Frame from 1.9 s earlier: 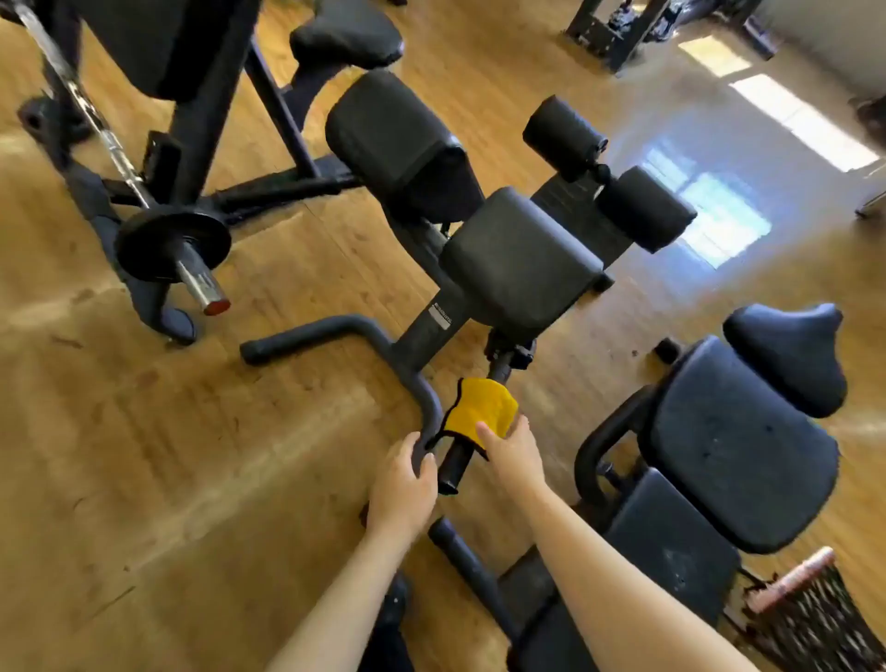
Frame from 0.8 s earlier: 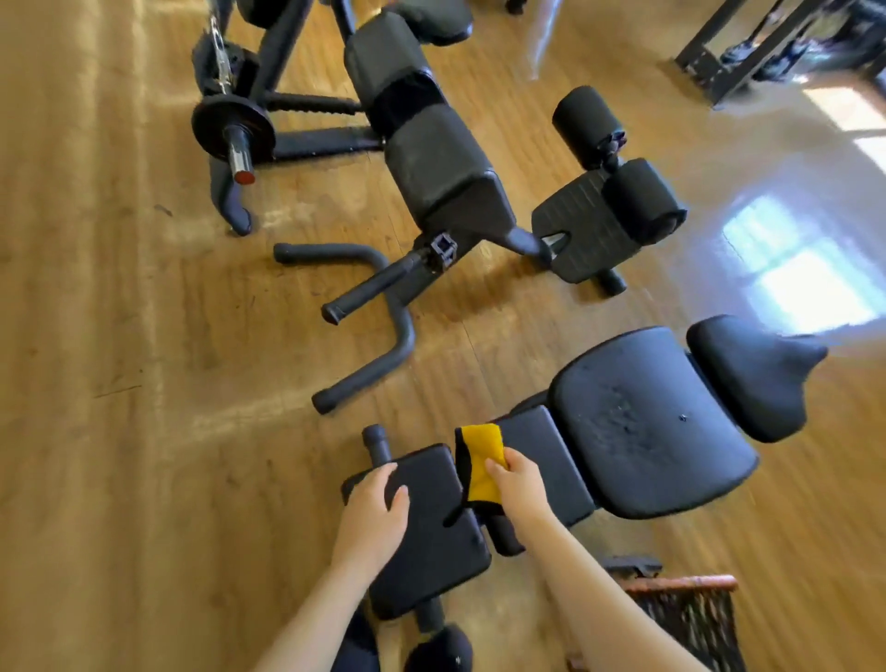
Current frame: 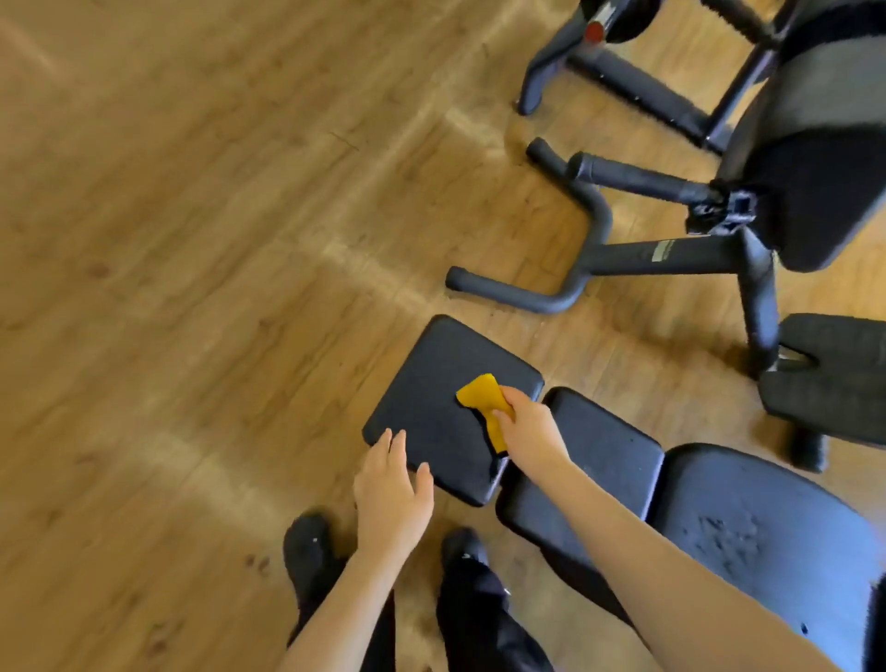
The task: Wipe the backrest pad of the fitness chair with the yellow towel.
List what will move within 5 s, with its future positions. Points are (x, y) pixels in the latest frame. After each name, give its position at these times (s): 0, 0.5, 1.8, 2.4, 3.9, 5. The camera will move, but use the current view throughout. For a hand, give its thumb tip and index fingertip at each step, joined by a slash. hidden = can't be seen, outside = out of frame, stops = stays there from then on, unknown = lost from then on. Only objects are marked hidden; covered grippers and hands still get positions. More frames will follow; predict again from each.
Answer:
yellow towel with black trim: (486, 405) (407, 394) (385, 423) (399, 392) (412, 429) (425, 444)
left hand: (422, 457)/(398, 422) (428, 466)/(370, 424) (451, 475)/(367, 444) (449, 475)/(368, 439) (449, 474)/(370, 437) (457, 485)/(380, 440)
right hand: (496, 404)/(482, 389) (410, 413)/(397, 379) (390, 441)/(368, 417) (413, 400)/(391, 381) (439, 427)/(400, 424) (446, 453)/(407, 435)

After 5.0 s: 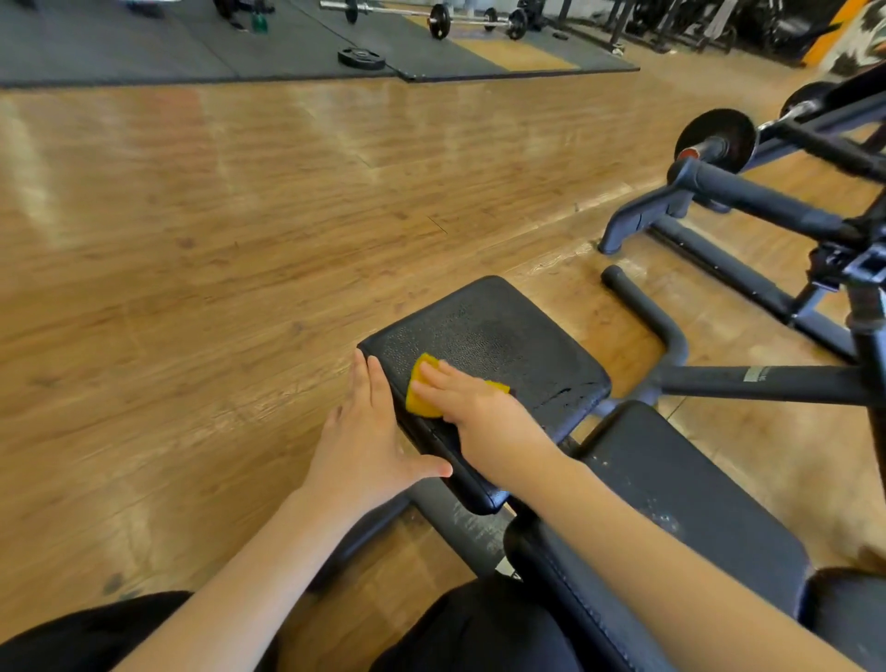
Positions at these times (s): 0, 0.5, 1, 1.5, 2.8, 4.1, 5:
yellow towel with black trim: (429, 387) (430, 397) (495, 368) (556, 354) (532, 414) (506, 325) (503, 406)
right hand: (453, 413)/(411, 362) (459, 423)/(418, 387) (524, 402)/(486, 355) (589, 385)/(551, 345) (602, 433)/(525, 405) (540, 346)/(496, 312) (524, 435)/(491, 387)

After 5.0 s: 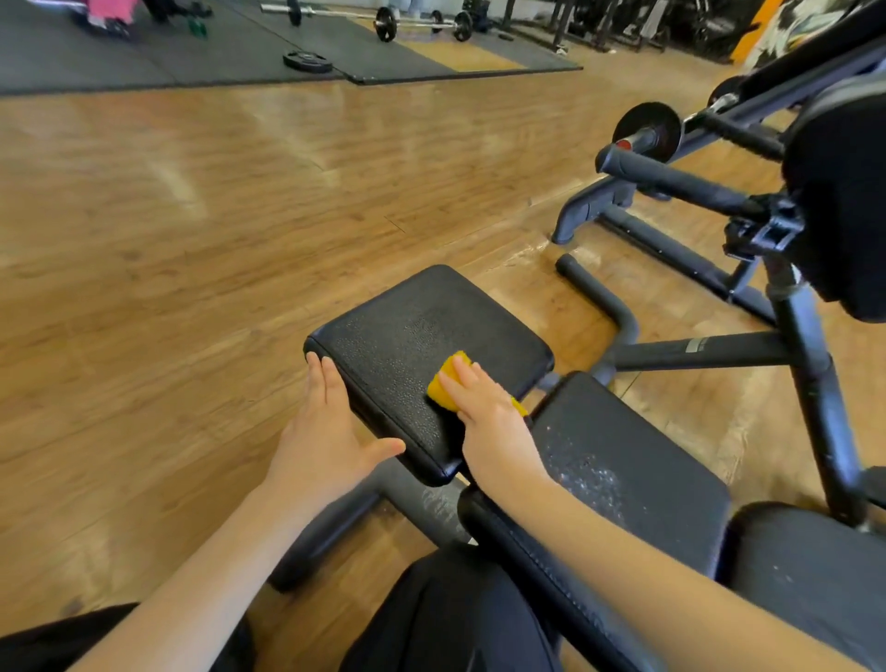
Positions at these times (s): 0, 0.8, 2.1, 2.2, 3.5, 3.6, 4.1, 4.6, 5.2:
yellow towel with black trim: (453, 384) (408, 284) (481, 280) (465, 269) (537, 335) (528, 326) (468, 273) (536, 328) (526, 367)
right hand: (474, 408)/(440, 366) (418, 292)/(402, 268) (483, 273)/(470, 254) (462, 263)/(454, 252) (538, 335)/(526, 316) (529, 326)/(517, 310) (467, 277)/(461, 281) (543, 337)/(532, 308) (539, 362)/(532, 327)

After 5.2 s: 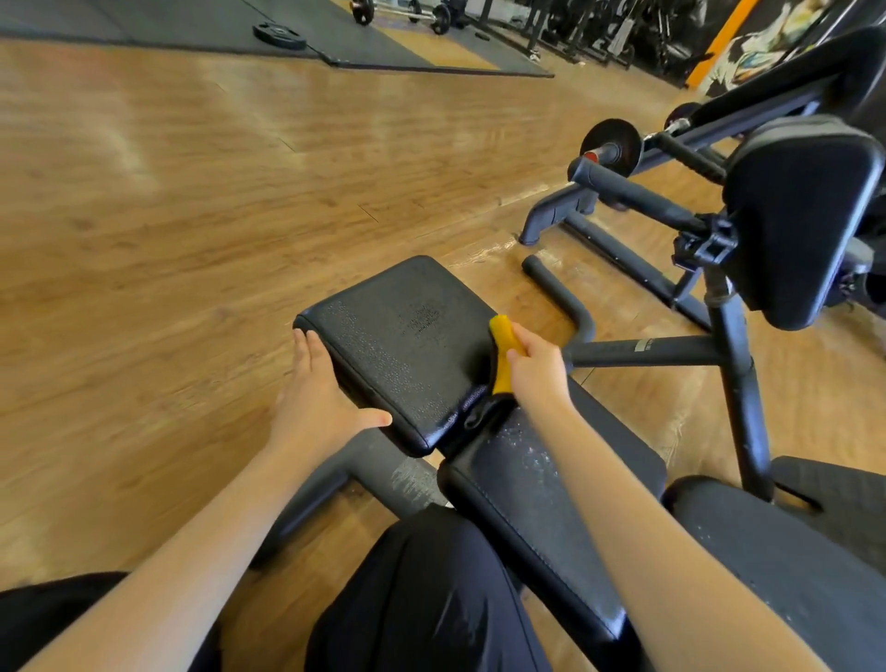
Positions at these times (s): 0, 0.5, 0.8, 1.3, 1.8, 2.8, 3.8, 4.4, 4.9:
yellow towel with black trim: (503, 353) (438, 395) (419, 404) (405, 398) (366, 377) (365, 398) (339, 348) (338, 301) (354, 291)
left hand: (390, 415)/(307, 323) (392, 418)/(308, 323) (363, 448)/(315, 327) (349, 455)/(315, 331) (335, 455)/(311, 340) (344, 438)/(273, 334) (372, 416)/(297, 317) (389, 412)/(290, 322) (388, 416)/(293, 321)
right hand: (515, 348)/(509, 317) (430, 403)/(443, 363) (395, 420)/(422, 369) (391, 463)/(401, 380) (362, 407)/(362, 345) (394, 441)/(359, 402) (354, 356)/(330, 310) (332, 302)/(316, 278) (346, 284)/(334, 276)

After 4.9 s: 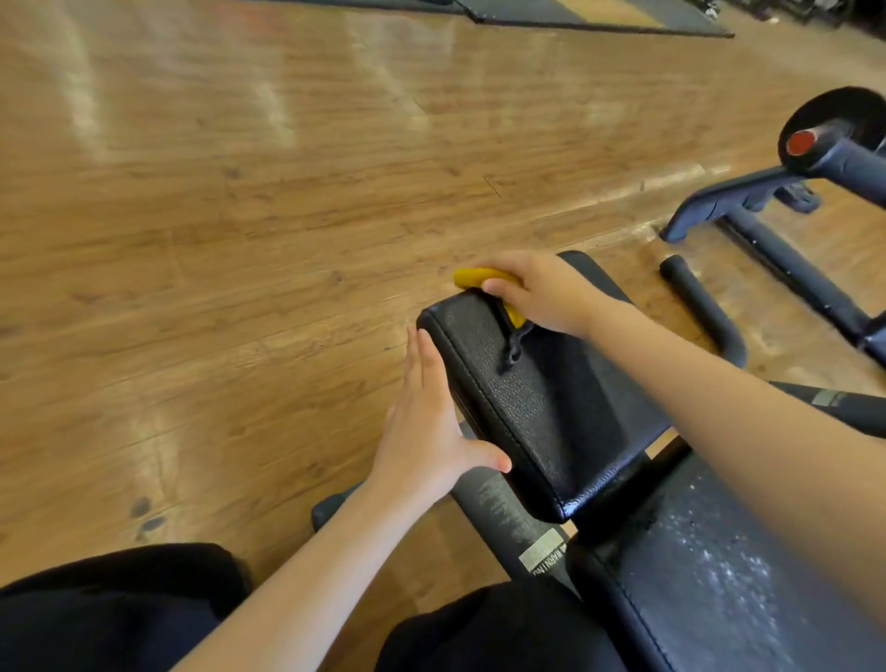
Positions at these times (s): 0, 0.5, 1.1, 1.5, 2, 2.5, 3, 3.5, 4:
yellow towel with black trim: (491, 288) (445, 316) (449, 314) (574, 283) (643, 334) (642, 369) (570, 407) (563, 422) (528, 453)
left hand: (515, 459)/(420, 319) (520, 458)/(417, 318) (519, 458)/(417, 319) (515, 458)/(427, 320) (516, 458)/(435, 323) (519, 461)/(451, 328) (515, 463)/(451, 332) (516, 463)/(453, 332) (526, 497)/(481, 354)
right hand: (484, 280)/(470, 266) (434, 310)/(414, 286) (453, 319)/(427, 286) (579, 297)/(569, 263) (649, 343)/(645, 305) (644, 383)/(644, 336) (569, 419)/(588, 367) (539, 438)/(570, 385) (541, 517)/(517, 443)

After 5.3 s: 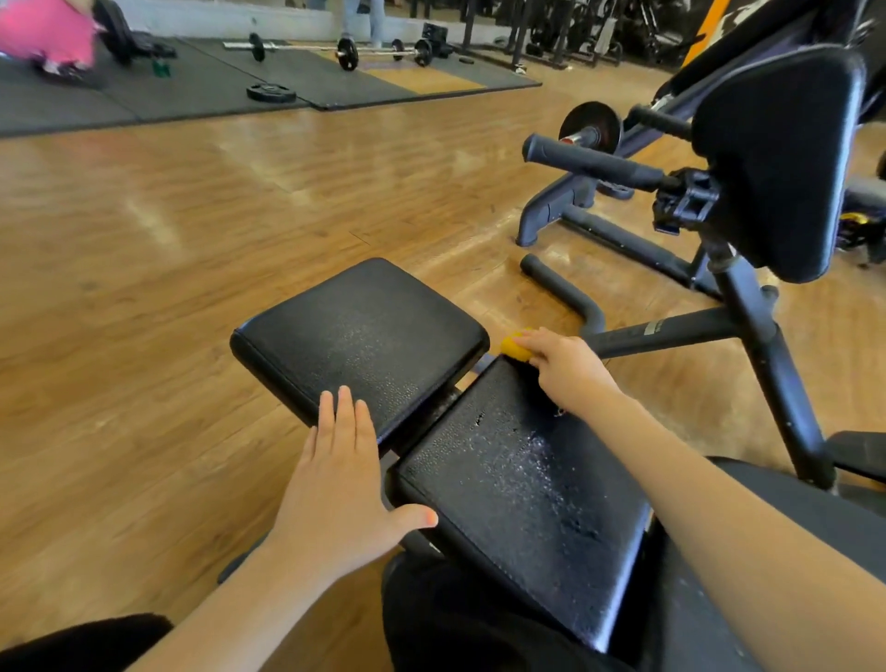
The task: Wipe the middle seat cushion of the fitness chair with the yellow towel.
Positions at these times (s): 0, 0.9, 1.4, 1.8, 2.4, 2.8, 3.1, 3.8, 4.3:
yellow towel with black trim: (519, 346) (527, 360) (463, 501) (557, 388) (490, 496) (543, 417) (550, 418) (596, 420) (513, 523)
right hand: (539, 350)/(513, 329) (558, 377)/(517, 347) (518, 528)/(452, 508) (597, 408)/(550, 380) (528, 522)/(474, 494) (573, 445)/(538, 413) (565, 442)/(543, 403) (619, 442)/(585, 411) (541, 566)/(501, 522)

